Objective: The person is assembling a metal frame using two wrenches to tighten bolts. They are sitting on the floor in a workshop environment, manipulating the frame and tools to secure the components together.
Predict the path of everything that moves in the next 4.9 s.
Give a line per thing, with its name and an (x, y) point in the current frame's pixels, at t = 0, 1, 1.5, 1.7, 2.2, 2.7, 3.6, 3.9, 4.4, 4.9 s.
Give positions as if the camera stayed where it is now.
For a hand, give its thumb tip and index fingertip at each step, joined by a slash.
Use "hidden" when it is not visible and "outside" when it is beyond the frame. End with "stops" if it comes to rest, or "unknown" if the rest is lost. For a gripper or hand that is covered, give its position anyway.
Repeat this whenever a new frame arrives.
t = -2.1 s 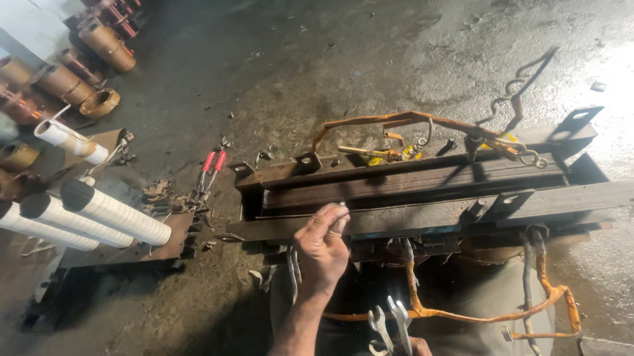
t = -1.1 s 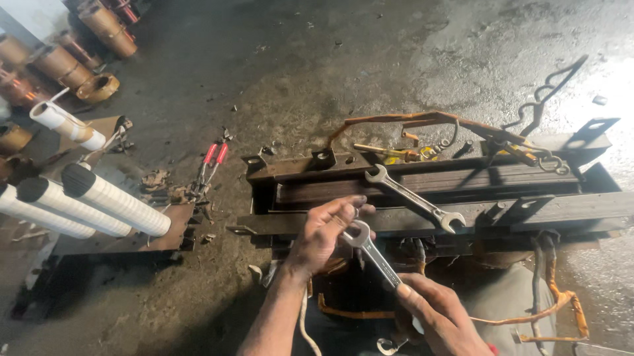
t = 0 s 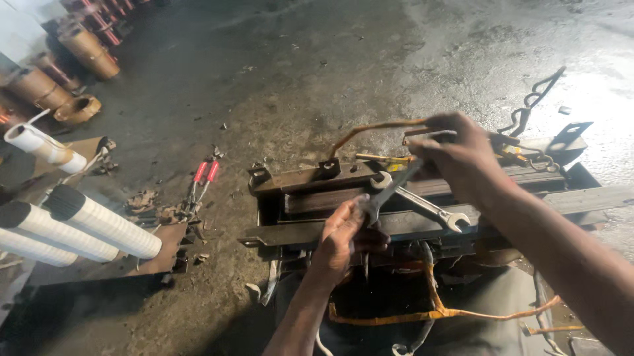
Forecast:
silver open-ended wrench: (401, 178) (472, 211) (440, 261) (438, 275) (419, 288) (424, 290) (422, 288) (426, 292) (433, 315) (441, 335)
left hand: (356, 210)/(372, 201) (365, 239)/(358, 215) (372, 218)/(360, 208) (370, 212)/(360, 208) (375, 224)/(371, 200) (370, 226)/(366, 195) (384, 227)/(346, 194) (366, 228)/(350, 206) (367, 222)/(354, 215) (367, 222)/(352, 221)
right hand: (417, 149)/(427, 134) (477, 261)/(474, 232) (492, 263)/(481, 252) (497, 278)/(484, 266) (474, 294)/(460, 283) (474, 297)/(461, 286) (465, 302)/(448, 291) (463, 305)/(449, 296) (472, 329)/(457, 319) (481, 351)/(466, 342)

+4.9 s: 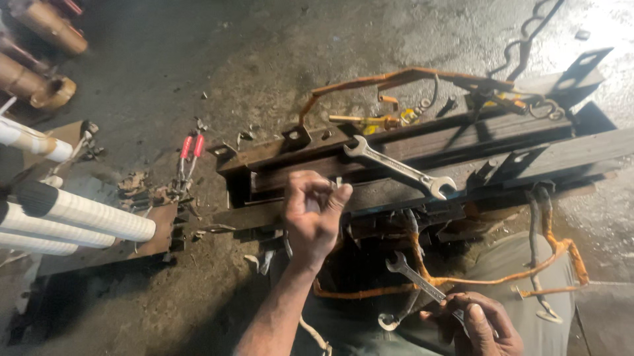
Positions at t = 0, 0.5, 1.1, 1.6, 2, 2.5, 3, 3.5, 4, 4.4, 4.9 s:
silver open-ended wrench: (436, 294) (467, 302) (445, 305) (472, 272) (474, 233) (446, 199) (537, 217) (461, 249) (465, 221) (552, 196) (541, 207)
silver open-ended wrench: (399, 167) (399, 167) (399, 167) (399, 167) (392, 155) (398, 149) (391, 152) (377, 155) (374, 168) (372, 170) (359, 163)
small hex nut: (330, 189) (356, 249) hidden hidden hidden hidden hidden hidden hidden hidden hidden
small hex nut: (477, 179) (477, 179) (477, 179) (477, 179) (492, 168) (491, 162) (502, 159) (500, 155) (510, 156) (496, 166) (485, 169)
left hand: (345, 187)/(329, 187) (354, 252)/(361, 240) (357, 242)/(351, 229) (450, 169)/(457, 142) (440, 204)/(429, 178) (417, 170)/(418, 164) (432, 182)/(417, 170) (422, 170)/(411, 168) (419, 170)/(407, 172) (418, 176)/(405, 176) (415, 179)/(402, 180)
right hand: (477, 308)/(462, 299) (525, 340)/(505, 334) (468, 328)/(462, 310) (468, 303)/(446, 289) (468, 251)/(447, 245) (435, 198)/(411, 210) (552, 231)/(540, 246) (452, 272)/(437, 269) (455, 229)/(437, 235) (577, 208)/(575, 223) (568, 221)/(567, 242)

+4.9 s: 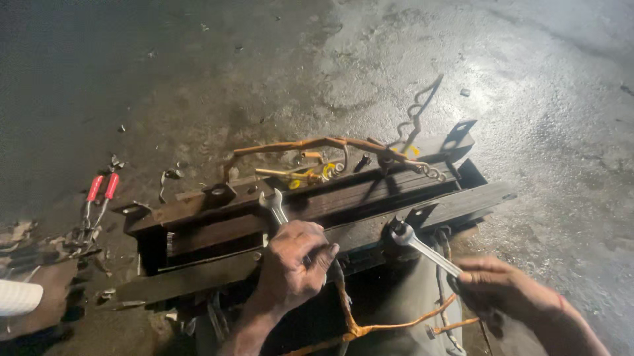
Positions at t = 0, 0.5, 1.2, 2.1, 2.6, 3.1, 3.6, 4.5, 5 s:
silver open-ended wrench: (444, 262) (355, 282) (352, 246) (357, 290) (347, 232) (477, 256) (419, 282) (393, 272) (397, 273)
silver open-ended wrench: (289, 232) (291, 231) (299, 239) (297, 240) (289, 234) (294, 247) (321, 233) stops
small hex nut: (399, 230) (385, 229) (395, 226) (391, 232) (392, 227) (413, 224) (416, 224) hidden hidden
left hand: (337, 249)/(327, 248) (320, 239)/(321, 228) (278, 257)/(302, 203) (296, 249)/(318, 217) (287, 258)/(312, 211) (341, 250)/(316, 211) (415, 231)/(414, 196) (364, 197)/(366, 191) (352, 212)/(351, 183)
right hand: (463, 275)/(464, 292) (349, 301)/(341, 284) (340, 254)/(332, 250) (355, 312)/(344, 294) (329, 230)/(318, 231) (502, 282)/(475, 261) (409, 287)/(395, 289) (378, 282)/(371, 283) unknown

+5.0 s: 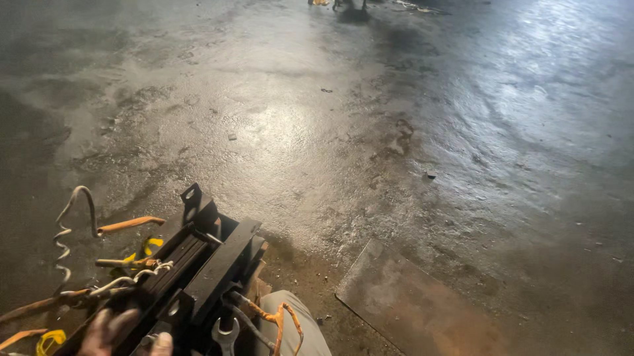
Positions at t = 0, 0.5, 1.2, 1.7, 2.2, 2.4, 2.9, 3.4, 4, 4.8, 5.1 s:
silver open-ended wrench: outside outside outside outside outside outside outside outside outside (275, 351) (274, 345)
left hand: (174, 334)/(157, 305) (199, 342)/(143, 318) (147, 341)/(162, 321) (138, 342)/(135, 330) (183, 337)/(152, 324) (206, 328)/(189, 301) outside outside outside outside outside

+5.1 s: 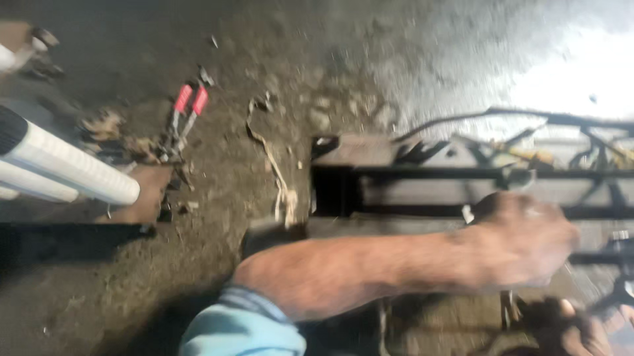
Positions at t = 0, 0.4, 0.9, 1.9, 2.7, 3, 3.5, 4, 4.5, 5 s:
silver open-ended wrench: (604, 302) (510, 267) (511, 252) (488, 237) (373, 344) (351, 317) (322, 279) (338, 255) (360, 263) (388, 273)
silver open-ended wrench: (515, 222) (497, 220) (495, 230) (469, 219) (324, 278) (274, 261) (333, 254) (360, 190) (391, 199) (396, 196)
left hand: (541, 255)/(545, 234) (503, 247)/(519, 237) (311, 98)/(321, 85) (316, 134)/(339, 123) (335, 138)/(350, 131) (356, 177)/(371, 165) (345, 172)/(378, 129) (350, 193)/(366, 169) (365, 206)/(379, 196) (369, 199)/(389, 197)
right hand: (486, 324)/(481, 313) (489, 273)/(498, 258) (470, 240)/(493, 235) (453, 237)/(484, 222) (323, 322)/(344, 292) (293, 290)/(302, 256) (300, 262)/(330, 262) (315, 249)/(355, 254) (380, 283)/(413, 291) (445, 280)/(457, 292)

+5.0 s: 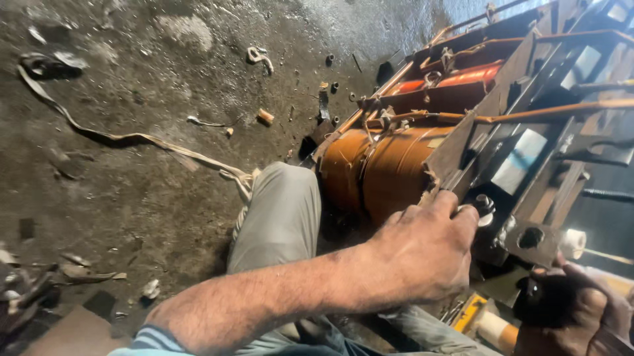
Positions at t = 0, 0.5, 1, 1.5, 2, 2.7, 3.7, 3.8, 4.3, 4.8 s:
silver open-ended wrench: (529, 313) (597, 314) (611, 343) (535, 344) (438, 264) (474, 259) (484, 309) (483, 306) (439, 309) (389, 312)
silver open-ended wrench: (466, 216) (463, 209) (419, 216) (375, 223) (374, 232) (342, 202) (359, 233) (360, 246) (364, 258) (387, 243)
white insulated lead with loop end: (514, 347) (514, 347) (514, 347) (514, 347) (434, 263) (443, 238) (464, 128) stops
orange branched lead wire: (537, 220) (537, 220) (537, 220) (537, 220) (537, 220) (537, 220) (537, 220) (537, 220) (528, 230) hidden
left hand: (460, 250)/(463, 224) (453, 230)/(466, 204) (462, 187)/(479, 158) (405, 173)/(408, 187) (428, 159)/(408, 171) (385, 142)/(377, 157) (397, 176)/(408, 177) (402, 183)/(415, 184) (417, 185)/(419, 192) (449, 201)/(417, 179)
right hand: (595, 290)/(574, 276) (572, 272)/(548, 257) (624, 282)/(612, 258) (522, 339)/(495, 326) (442, 255)/(440, 234) (462, 252)/(465, 245) (476, 299)/(476, 297) (481, 292)/(477, 292) (556, 280)/(545, 262) (389, 328)/(384, 311)

